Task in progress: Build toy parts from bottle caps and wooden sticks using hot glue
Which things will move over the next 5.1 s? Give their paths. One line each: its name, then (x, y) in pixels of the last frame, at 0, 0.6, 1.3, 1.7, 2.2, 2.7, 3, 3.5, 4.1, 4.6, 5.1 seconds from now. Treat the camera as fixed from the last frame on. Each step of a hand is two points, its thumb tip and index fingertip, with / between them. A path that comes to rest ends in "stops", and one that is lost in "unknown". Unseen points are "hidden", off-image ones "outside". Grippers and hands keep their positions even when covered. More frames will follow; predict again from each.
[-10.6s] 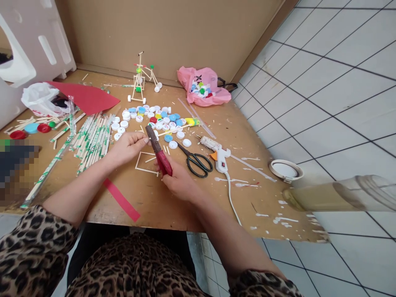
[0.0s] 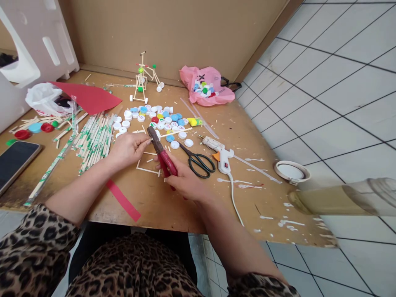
right hand: (166, 181)/(154, 146) (165, 181)/(153, 145) (166, 181)/(152, 146) (165, 181)/(152, 146) (162, 180)/(153, 164) (165, 180)/(153, 163) (164, 179)/(152, 159) (166, 182)/(150, 158) (164, 181)/(151, 160) stops

